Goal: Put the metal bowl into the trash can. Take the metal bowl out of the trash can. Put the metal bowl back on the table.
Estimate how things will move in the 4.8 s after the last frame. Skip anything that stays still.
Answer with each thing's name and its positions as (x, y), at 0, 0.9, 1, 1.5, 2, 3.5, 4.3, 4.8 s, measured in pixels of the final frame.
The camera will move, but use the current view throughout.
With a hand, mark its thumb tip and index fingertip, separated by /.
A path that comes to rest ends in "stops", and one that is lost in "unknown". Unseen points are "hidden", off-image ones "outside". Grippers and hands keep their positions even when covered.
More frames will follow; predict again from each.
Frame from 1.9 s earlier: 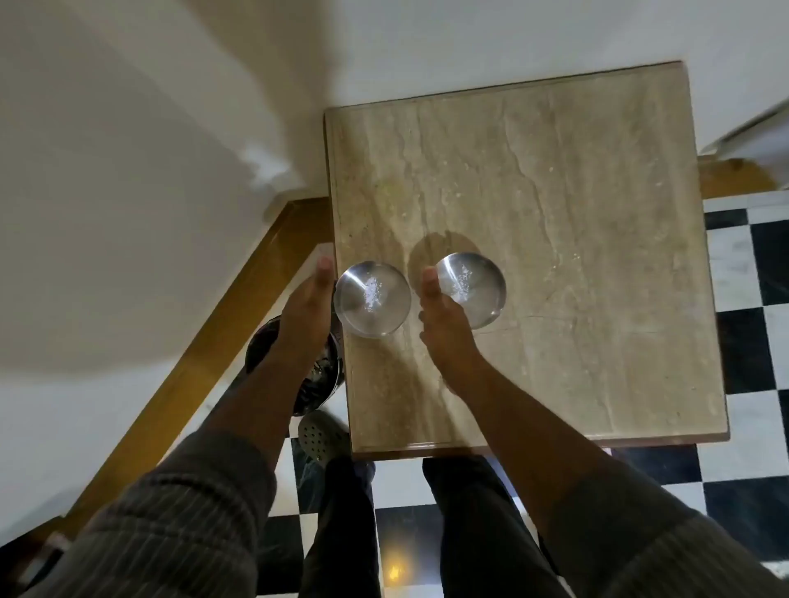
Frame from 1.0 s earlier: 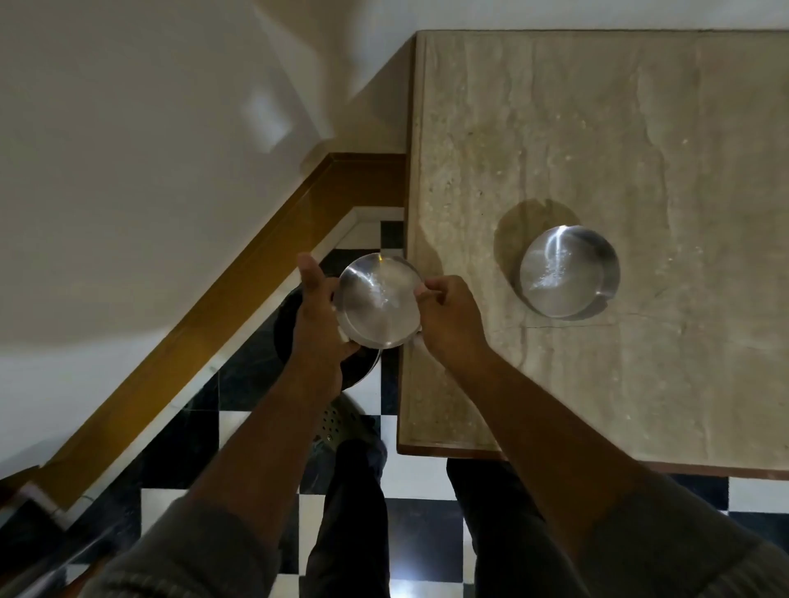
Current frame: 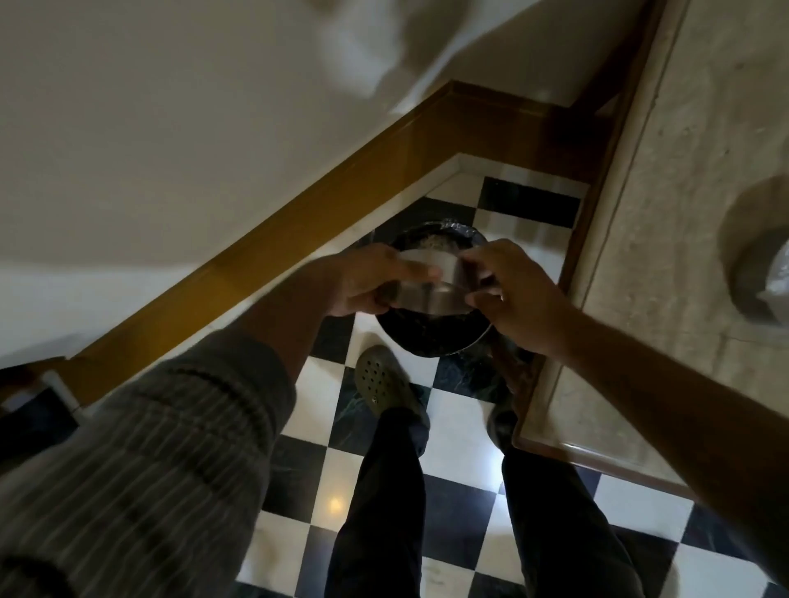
round metal bowl: (433, 282) (427, 289) (429, 294) (437, 280) (443, 285) (436, 283) (616, 230) (682, 236)
left hand: (438, 284)/(426, 274) (447, 319)/(437, 273) (449, 323)/(436, 278) (437, 334)/(430, 243) (448, 328)/(437, 239) (435, 271)/(407, 224) (595, 159)/(606, 172) (670, 175)/(689, 190)
right hand: (466, 297)/(455, 262) (462, 314)/(461, 285) (462, 319)/(461, 289) (468, 322)/(486, 236) (447, 381)/(450, 284) (460, 307)/(456, 269) (642, 267)/(625, 249) (694, 286)/(681, 262)

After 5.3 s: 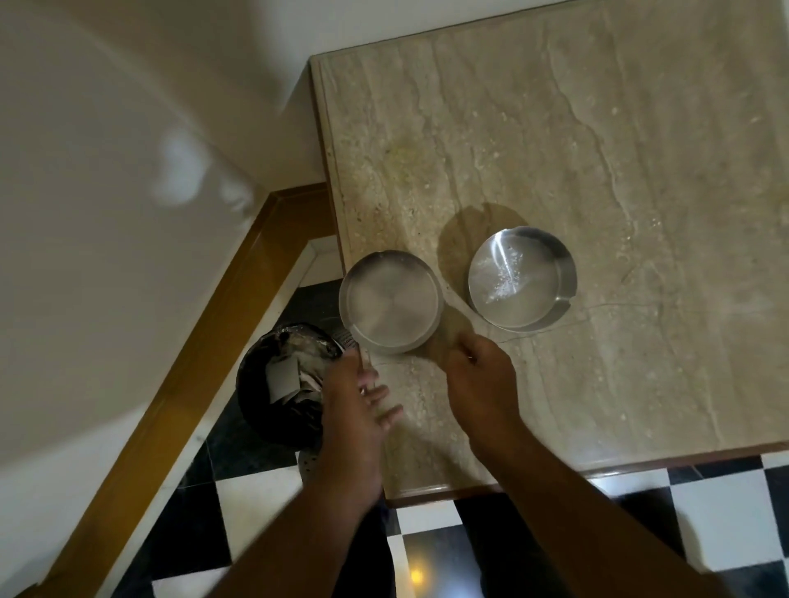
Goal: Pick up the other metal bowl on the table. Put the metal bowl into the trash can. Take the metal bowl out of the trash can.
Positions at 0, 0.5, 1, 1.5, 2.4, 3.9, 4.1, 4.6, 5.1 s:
round metal bowl: (521, 279) (521, 279) (513, 278) (471, 266) (249, 379) (281, 365) (278, 357) (282, 376) (284, 374)
left hand: (354, 351)/(368, 353) (458, 326)/(471, 325) (494, 253)/(515, 262) (421, 240)/(456, 242) (155, 395)/(179, 385) (277, 420)/(247, 331) (283, 407)/(241, 327) (284, 422)/(245, 346) (289, 415)/(244, 348)
right hand: (453, 345)/(444, 342) (545, 331)/(532, 329) (572, 296)/(556, 273) (520, 288)/(520, 266) (270, 403)/(270, 374) (234, 431)/(233, 335) (279, 467)/(262, 375) (304, 474)/(256, 387) (303, 465)/(267, 379)

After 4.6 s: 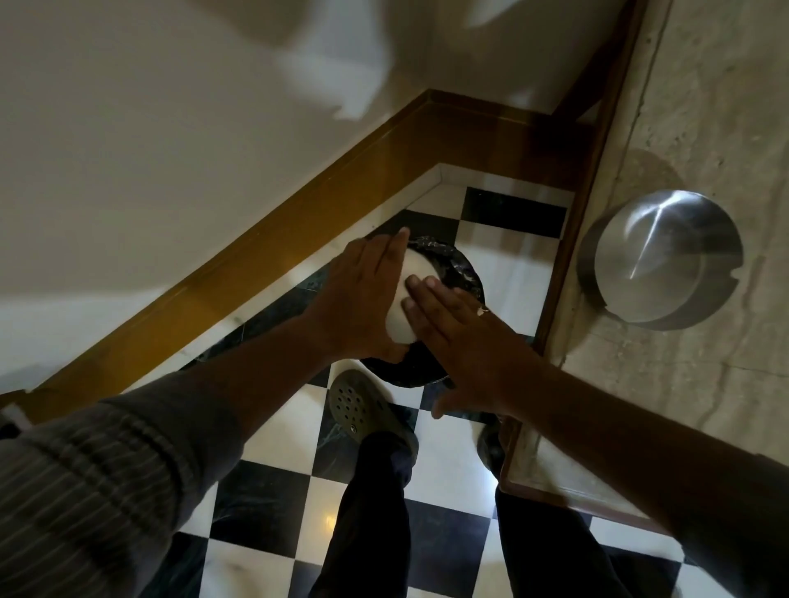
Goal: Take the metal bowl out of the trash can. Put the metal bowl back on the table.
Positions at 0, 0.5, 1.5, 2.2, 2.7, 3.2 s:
round metal bowl: (409, 296) (412, 296) (411, 303) (429, 297) (627, 248) outside
left hand: (414, 348)/(394, 243) (424, 343)/(391, 246) (428, 345)/(401, 263) (380, 242)/(383, 254) (590, 185)/(575, 198) outside
right hand: (420, 414)/(406, 296) (421, 404)/(417, 292) (438, 337)/(425, 297) (476, 322)/(463, 312) (706, 275)/(681, 264) outside

